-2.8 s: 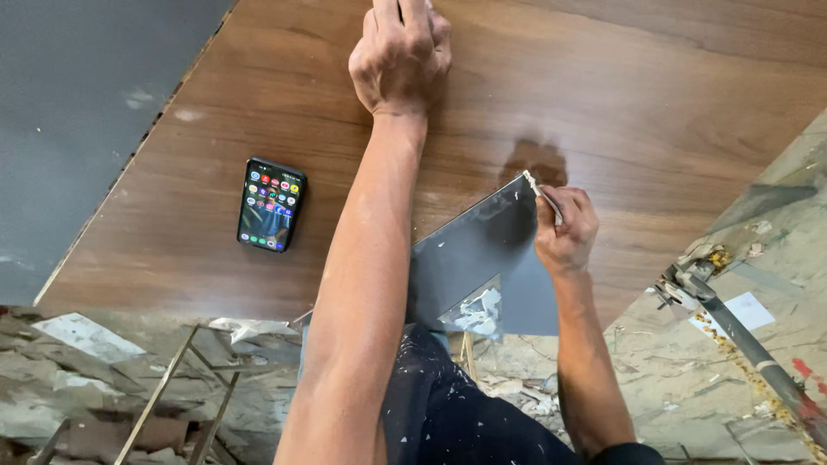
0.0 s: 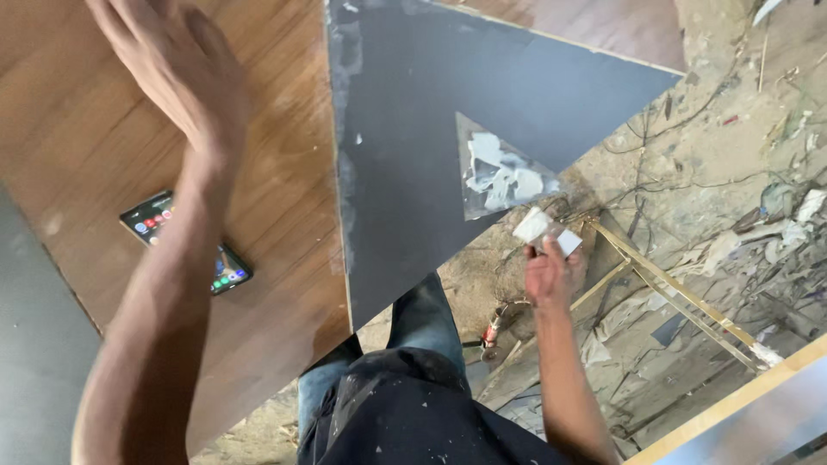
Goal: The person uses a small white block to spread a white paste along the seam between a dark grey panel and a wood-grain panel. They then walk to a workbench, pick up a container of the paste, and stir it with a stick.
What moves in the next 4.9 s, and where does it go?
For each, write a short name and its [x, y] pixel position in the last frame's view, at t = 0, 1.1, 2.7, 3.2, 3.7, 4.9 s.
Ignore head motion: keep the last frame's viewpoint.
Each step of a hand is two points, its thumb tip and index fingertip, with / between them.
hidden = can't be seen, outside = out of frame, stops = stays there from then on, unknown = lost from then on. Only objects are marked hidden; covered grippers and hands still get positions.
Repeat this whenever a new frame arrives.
small white spreader block: [545, 231] [491, 57] [432, 236] [587, 185] hidden [138, 313]
triangular grey palette with paste: [498, 172] [498, 172] [498, 172] [473, 183] [451, 237] [94, 374]
left hand: outside [199, 3]/outside [239, 4]/outside [436, 199]/[416, 181] [418, 236]/[429, 217] [141, 372]/[132, 361]
right hand: [547, 242]/[558, 234] [498, 58]/[501, 54] [446, 230]/[437, 222] [591, 178]/[580, 169] [490, 180]/[481, 167] [133, 320]/[136, 306]

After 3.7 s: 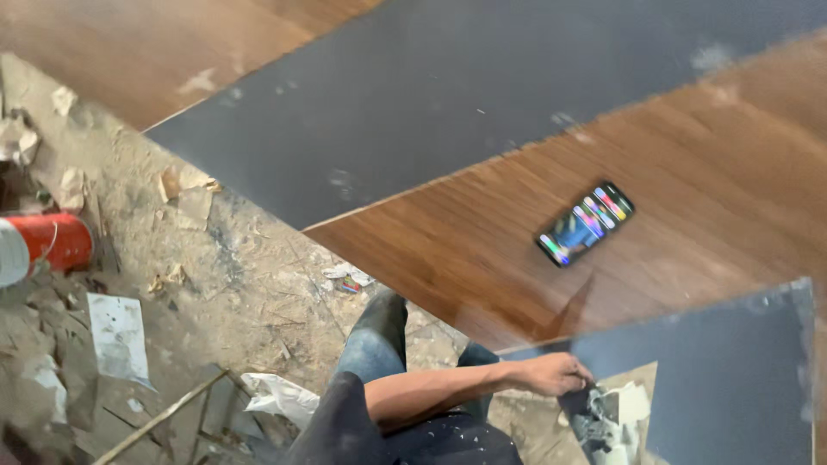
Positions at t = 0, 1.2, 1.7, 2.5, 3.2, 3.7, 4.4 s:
small white spreader block: hidden [452, 181] [445, 181] [430, 141] [384, 123] [377, 120] [579, 249]
triangular grey palette with paste: [618, 416] [398, 160] [391, 157] [386, 114] [382, 100] [383, 109] [340, 56]
left hand: [586, 383]/[599, 385] [380, 184]/[385, 174] [379, 184]/[385, 171] [366, 142]/[379, 145] [367, 138]/[372, 137] [362, 144]/[367, 143] [473, 212]/[475, 191]
right hand: [643, 423]/[641, 410] [446, 178]/[453, 176] [438, 182]/[443, 179] [423, 144]/[425, 134] [386, 148]/[379, 119] [381, 133]/[374, 116] [582, 264]/[595, 244]

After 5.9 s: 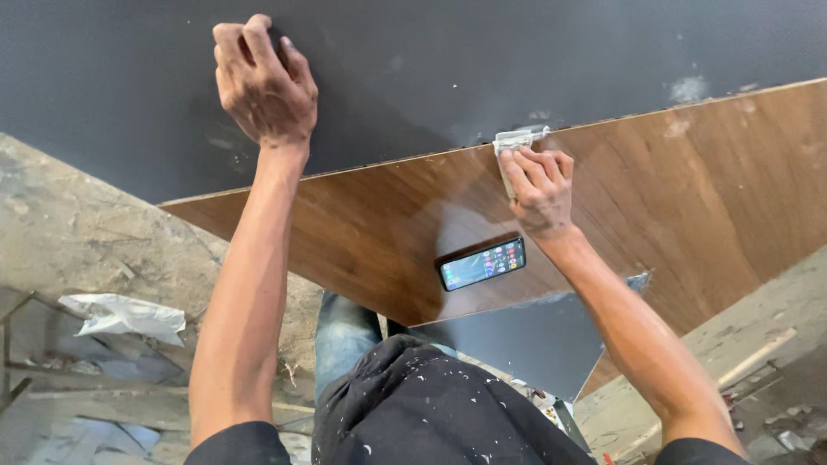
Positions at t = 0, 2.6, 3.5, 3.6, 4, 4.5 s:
small white spreader block: [513, 155] [512, 190] [583, 158] [569, 163] [504, 181] [481, 207]
left hand: [282, 43]/[261, 24] [288, 52]/[276, 33] [299, 77]/[282, 59] [301, 79]/[283, 59] [304, 80]/[285, 62] [283, 78]/[267, 57]
right hand: [516, 173]/[506, 151] [527, 195]/[522, 181] [590, 152]/[589, 145] [572, 158]/[573, 150] [505, 178]/[508, 174] [486, 210]/[491, 201]

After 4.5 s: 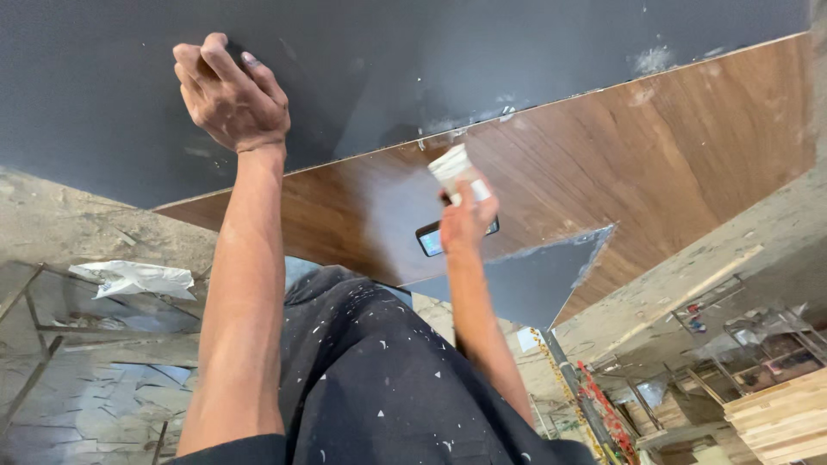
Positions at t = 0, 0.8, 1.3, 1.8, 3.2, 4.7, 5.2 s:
small white spreader block: [456, 173] [504, 116] [480, 136] [484, 119] outside [394, 137] [635, 87]
left hand: [241, 61]/[220, 42] [239, 43]/[210, 24] unknown
right hand: [461, 176]/[466, 166] [513, 140]/[499, 115] [497, 137]/[484, 116] [495, 137]/[475, 124] outside [400, 149]/[393, 130] [649, 111]/[649, 86]

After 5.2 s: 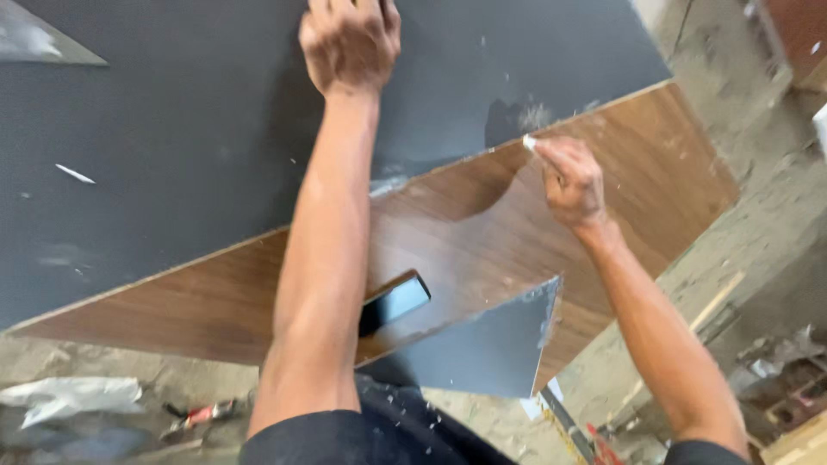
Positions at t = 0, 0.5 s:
small white spreader block: [532, 146] [517, 164]
left hand: outside/[369, 8] outside/[334, 9]
right hand: [552, 165]/[543, 143] [528, 168]/[517, 154]

